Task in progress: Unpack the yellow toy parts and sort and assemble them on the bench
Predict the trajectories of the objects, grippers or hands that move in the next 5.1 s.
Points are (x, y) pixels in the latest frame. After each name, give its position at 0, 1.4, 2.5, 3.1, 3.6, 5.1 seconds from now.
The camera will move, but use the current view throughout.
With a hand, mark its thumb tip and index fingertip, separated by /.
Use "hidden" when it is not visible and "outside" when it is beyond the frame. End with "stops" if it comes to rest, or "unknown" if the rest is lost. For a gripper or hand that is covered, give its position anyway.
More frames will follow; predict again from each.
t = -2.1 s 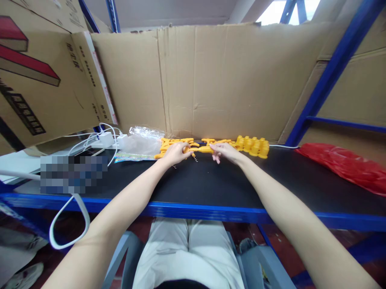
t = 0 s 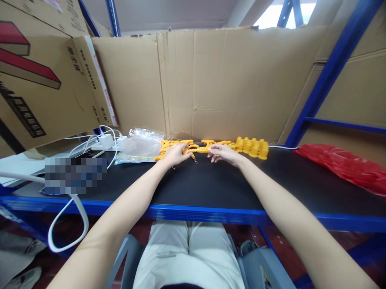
yellow T-handle corkscrew: (189, 150) (199, 139) (205, 140) stops
yellow flared plastic sleeve: hidden hidden hidden hidden (250, 156) (216, 160)
left hand: (192, 154)/(189, 149) (190, 153)/(190, 153) (191, 158)/(195, 160) (194, 150)/(197, 151) (196, 148)/(195, 153) (190, 160)/(193, 159)
right hand: (207, 150)/(208, 151) (206, 147)/(205, 142) (213, 138)/(212, 134) (255, 144)/(254, 139) (246, 150)/(248, 144) (217, 164)/(215, 160)

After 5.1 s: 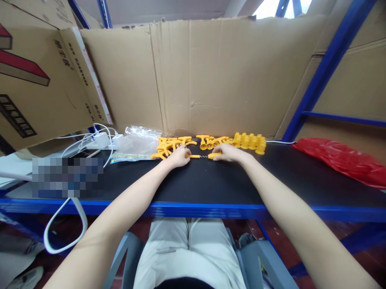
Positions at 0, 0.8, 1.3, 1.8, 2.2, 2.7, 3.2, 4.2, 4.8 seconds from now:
yellow T-handle corkscrew: (192, 157) (192, 156) (193, 149) (192, 150) (190, 150) (189, 149) stops
yellow flared plastic sleeve: (214, 156) (212, 154) (210, 147) (209, 148) (207, 149) (207, 148) (206, 147) stops
left hand: (188, 157)/(191, 156) (188, 158)/(191, 156) (191, 153)/(192, 149) (189, 154)/(190, 152) (188, 154)/(189, 150) (188, 153)/(189, 149) (187, 152)/(189, 147) stops
right hand: (215, 160)/(213, 156) (208, 156)/(210, 155) (206, 148)/(206, 148) (205, 150)/(205, 149) (206, 152)/(206, 147) (211, 141)/(208, 151) (210, 141)/(211, 153) (208, 147)/(205, 145) (208, 149)/(206, 142)

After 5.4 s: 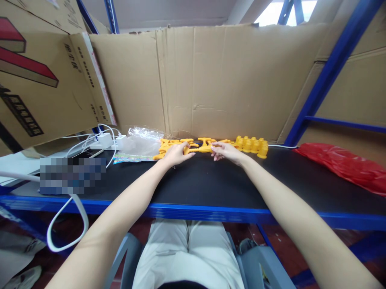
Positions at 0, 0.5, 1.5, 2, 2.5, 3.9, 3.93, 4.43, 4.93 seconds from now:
yellow T-handle corkscrew: (189, 149) (189, 150) (190, 150) (198, 136) (198, 132) hidden hidden hidden hidden
yellow flared plastic sleeve: (205, 149) (205, 149) (205, 148) (214, 136) (204, 141) hidden hidden hidden hidden
left hand: (194, 154)/(190, 147) (194, 154)/(190, 149) (194, 154)/(190, 149) (192, 149)/(189, 138) (189, 151)/(189, 148) (168, 162)/(174, 158) (168, 162)/(174, 158) (170, 161)/(176, 160) (166, 160)/(170, 154)
right hand: (210, 149)/(209, 147) (210, 152)/(210, 147) (210, 148)/(212, 147) (210, 139)/(215, 134) (203, 140)/(199, 137) (207, 150)/(206, 143) (207, 150)/(207, 143) (201, 150)/(196, 146) (214, 135)/(210, 135)

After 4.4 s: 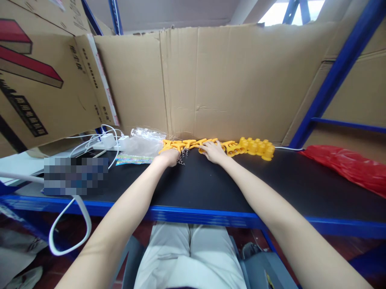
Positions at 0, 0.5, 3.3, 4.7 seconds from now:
yellow T-handle corkscrew: hidden hidden (185, 148) (192, 152)
yellow flared plastic sleeve: hidden hidden (249, 158) (211, 151)
left hand: (172, 162)/(178, 161) (168, 162)/(173, 155) (188, 151)/(186, 149) (194, 155)/(193, 150)
right hand: (204, 151)/(199, 147) (217, 136)/(213, 136) (244, 154)/(248, 152) (212, 156)/(207, 150)

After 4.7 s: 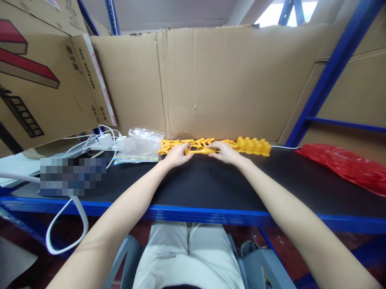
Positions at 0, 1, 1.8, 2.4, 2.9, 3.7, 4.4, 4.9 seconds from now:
yellow T-handle corkscrew: (190, 152) (188, 150) (189, 151) (188, 152) (189, 151) (193, 147) (231, 139) (230, 140)
yellow flared plastic sleeve: (208, 151) (205, 150) (204, 150) (205, 150) (204, 150) (210, 144) (237, 146) (236, 147)
left hand: (192, 154)/(191, 150) (190, 152)/(189, 149) (191, 154)/(189, 149) (192, 155)/(189, 150) (192, 155)/(189, 149) (195, 155)/(192, 140) (192, 158)/(193, 151) (192, 158)/(193, 152)
right hand: (210, 155)/(205, 149) (208, 152)/(209, 149) (208, 150)/(210, 152) (209, 154)/(210, 149) (209, 152)/(211, 151) (214, 141)/(215, 144) (236, 145)/(236, 139) (237, 150)/(236, 140)

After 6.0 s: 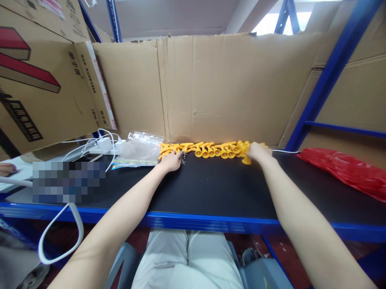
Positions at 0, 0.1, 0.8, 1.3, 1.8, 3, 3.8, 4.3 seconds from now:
yellow T-handle corkscrew: hidden hidden (176, 153) (183, 153) (185, 156) stops
yellow flared plastic sleeve: (247, 160) (243, 159) (214, 161) (209, 159) (208, 157) stops
left hand: (179, 160)/(182, 155) (179, 159)/(182, 152) (169, 156)/(173, 152) (182, 155)/(182, 154) (185, 159)/(185, 158) (191, 156)/(192, 155) (188, 158)/(188, 149) (188, 160)/(189, 155)
right hand: (248, 154)/(248, 151) (244, 154)/(244, 151) (212, 163)/(217, 159) (211, 164)/(209, 158) (208, 162)/(207, 156) (207, 161)/(203, 154) stops

